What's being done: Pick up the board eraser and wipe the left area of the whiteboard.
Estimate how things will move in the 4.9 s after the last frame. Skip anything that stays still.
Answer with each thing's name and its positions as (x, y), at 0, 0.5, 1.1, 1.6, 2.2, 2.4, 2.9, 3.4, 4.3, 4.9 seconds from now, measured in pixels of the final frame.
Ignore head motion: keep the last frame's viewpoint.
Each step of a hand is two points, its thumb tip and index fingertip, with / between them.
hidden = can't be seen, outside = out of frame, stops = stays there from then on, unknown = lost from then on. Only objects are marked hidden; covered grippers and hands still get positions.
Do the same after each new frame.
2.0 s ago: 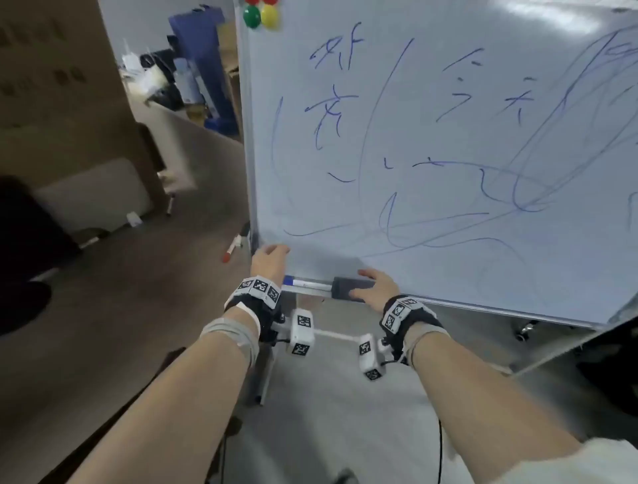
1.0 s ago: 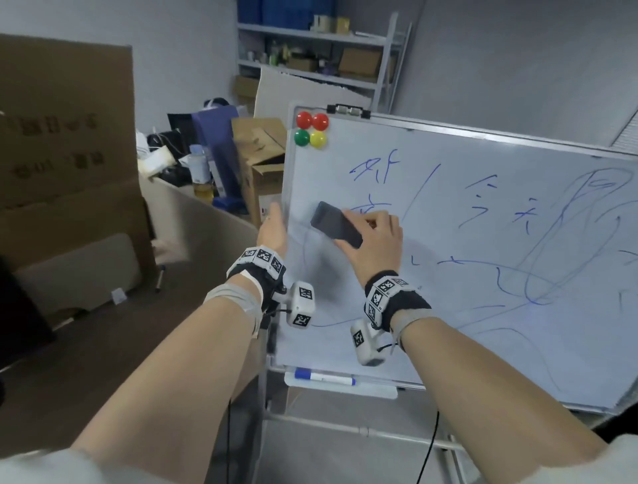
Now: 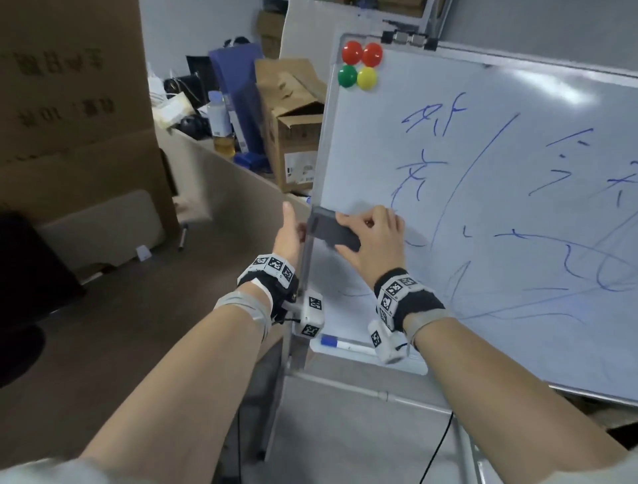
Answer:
dark grey board eraser: (336, 231) (345, 238) (365, 234) (374, 219) (424, 109) (475, 95) (455, 129) (469, 151) (428, 221) (390, 281)
left hand: (286, 203)/(319, 225) (292, 242)/(315, 260) (306, 217)/(306, 239) (318, 163)/(319, 176) (325, 104)/(326, 129) (331, 103)/(333, 130) (325, 106)/(327, 129) (326, 118)/(330, 137) (312, 239)/(307, 249) (315, 278)/(278, 268)
right hand: (340, 247)/(344, 217) (347, 255)/(355, 229) (366, 253)/(375, 226) (379, 235)/(386, 207) (419, 134)/(445, 104) (458, 118)/(492, 96) (442, 149)/(476, 127) (461, 173)/(493, 149) (431, 238)/(445, 214) (396, 296)/(399, 271)

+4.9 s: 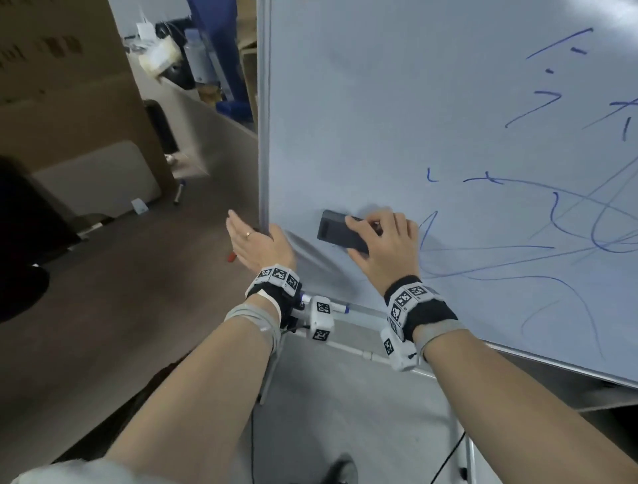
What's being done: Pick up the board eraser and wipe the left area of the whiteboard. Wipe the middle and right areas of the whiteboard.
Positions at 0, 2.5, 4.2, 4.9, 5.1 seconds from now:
dark grey board eraser: (346, 232) (407, 296) (380, 205) (394, 220) (449, 155)
left hand: (270, 228)/(231, 216) (358, 311)/(350, 316) (338, 299)/(328, 300) (323, 224)/(284, 220) (322, 225)/(282, 226)
right hand: (352, 249)/(354, 221) (421, 310)/(414, 289) (388, 226)/(400, 200) (398, 236)/(417, 213) (447, 175)/(478, 158)

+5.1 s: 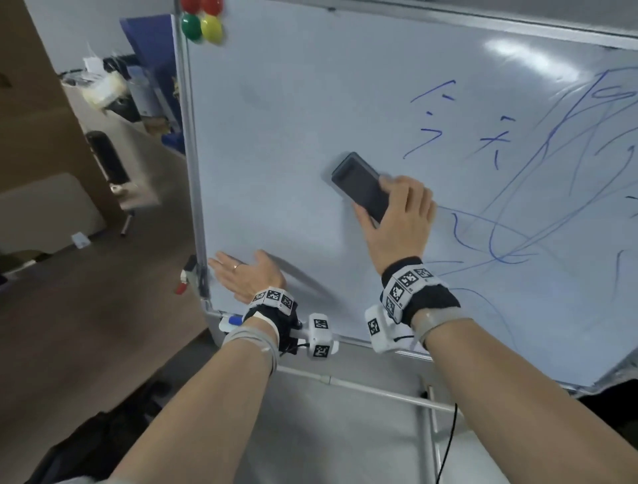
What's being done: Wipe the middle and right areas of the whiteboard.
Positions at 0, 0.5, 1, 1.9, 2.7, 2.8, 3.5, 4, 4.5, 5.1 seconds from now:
dark grey board eraser: (361, 186) (421, 179) (385, 225) (378, 273) (403, 239) (381, 283) (449, 268) (437, 281) (476, 268) (524, 221)
left hand: (257, 253)/(218, 255) (279, 238)/(238, 247) (304, 245)/(264, 258) (298, 276)/(276, 296) (328, 286)/(310, 297) (325, 292)/(311, 301) (338, 286)/(309, 300) (352, 283)/(323, 286) (373, 285)/(344, 292) (381, 291)/(351, 305)
right hand: (361, 204)/(385, 188) (417, 198)/(443, 181) (391, 241)/(399, 215) (386, 287)/(388, 262) (413, 253)/(414, 228) (392, 294)/(385, 273) (454, 283)/(458, 258) (444, 297)/(445, 273) (479, 286)/(487, 261) (526, 236)/(543, 213)

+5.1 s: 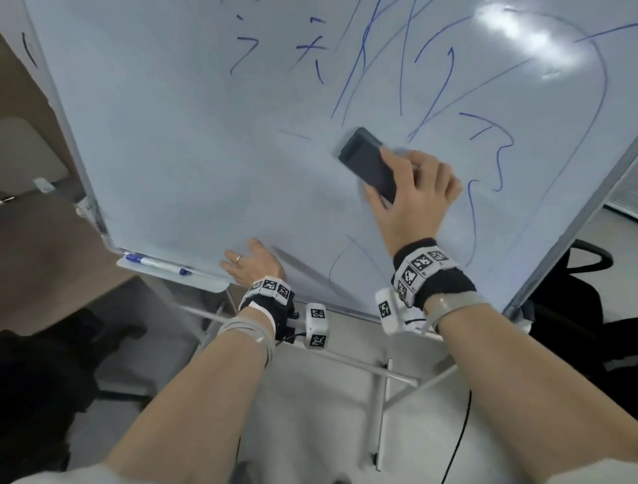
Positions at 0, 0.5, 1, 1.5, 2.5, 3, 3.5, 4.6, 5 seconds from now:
dark grey board eraser: (370, 164) (353, 201) (362, 222) (399, 232) (388, 276) (419, 300) (433, 290) (445, 231) (446, 208)
left hand: (251, 240)/(227, 252) (256, 249)/(241, 259) (276, 270)/(247, 274) (322, 288)/(314, 296) (330, 308)/(321, 301) (357, 296)/(360, 302) (388, 297)/(379, 307) (360, 229)/(330, 240) (354, 198)/(310, 224)
right hand: (375, 183)/(389, 154) (361, 219)/(370, 195) (366, 241)/(377, 216) (402, 249)/(414, 226) (394, 295)/(401, 271) (431, 320)/(432, 299) (441, 308)/(446, 286) (450, 249)/(460, 223) (448, 227)/(462, 200)

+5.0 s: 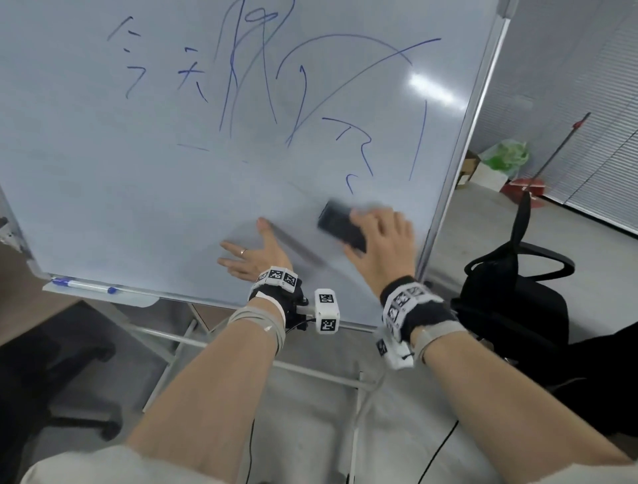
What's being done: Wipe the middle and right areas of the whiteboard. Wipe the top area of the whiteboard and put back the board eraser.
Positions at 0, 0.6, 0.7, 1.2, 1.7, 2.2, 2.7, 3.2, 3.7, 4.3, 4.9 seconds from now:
dark grey board eraser: (344, 226) (324, 209) (366, 174) (344, 202) (330, 207) (276, 226) (291, 215) (340, 188) (428, 194) (375, 166) (356, 150)
left hand: (260, 219)/(225, 245) (235, 196)/(198, 221) (229, 195)/(193, 219) (216, 192)/(179, 210) (203, 187)/(165, 204) (188, 187)/(153, 206) (207, 192)/(169, 207) (208, 201)/(175, 215) (218, 191)/(179, 213) (210, 186)/(176, 213) (207, 188)/(175, 213)
right hand: (349, 244)/(356, 218) (326, 228)/(337, 200) (354, 191)/(383, 171) (333, 218)/(365, 192) (316, 222)/(348, 202) (279, 240)/(287, 208) (296, 234)/(304, 204) (335, 203)/(364, 180) (401, 201)/(445, 200) (360, 179)/(399, 165) (347, 168)/(381, 144)

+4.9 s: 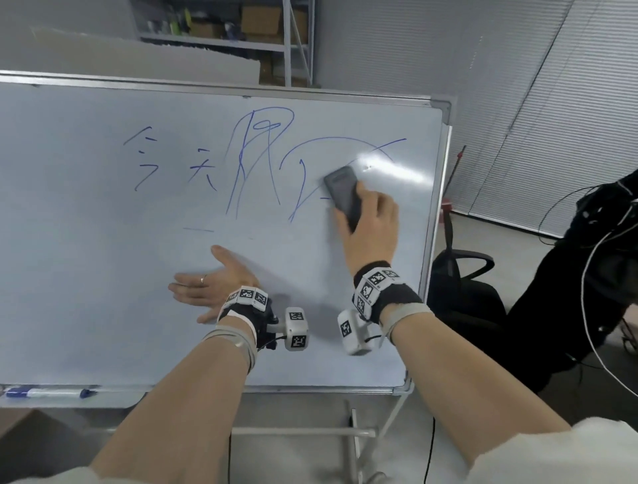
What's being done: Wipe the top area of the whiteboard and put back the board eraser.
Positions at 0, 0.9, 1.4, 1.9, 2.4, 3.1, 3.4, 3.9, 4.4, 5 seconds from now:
dark grey board eraser: (345, 196) (321, 162) (262, 201) (313, 213) (275, 232) (267, 144) (256, 132) (243, 125) (219, 192) (254, 183)
left hand: (214, 247)/(179, 277) (207, 241)/(172, 268) (179, 250)/(143, 272) (203, 244)/(166, 262) (189, 243)/(154, 264) (146, 239)/(112, 259) (146, 236)/(115, 255) (139, 233)/(109, 253) (137, 245)/(109, 262) (141, 261)/(113, 279)
right hand: (341, 210)/(363, 189) (324, 180)/(337, 142) (278, 213)/(272, 174) (319, 231)/(323, 199) (286, 247)/(275, 215) (279, 165)/(280, 125) (261, 149)/(265, 107) (260, 148)/(249, 106) (236, 208)/(217, 170) (264, 202)/(261, 162)

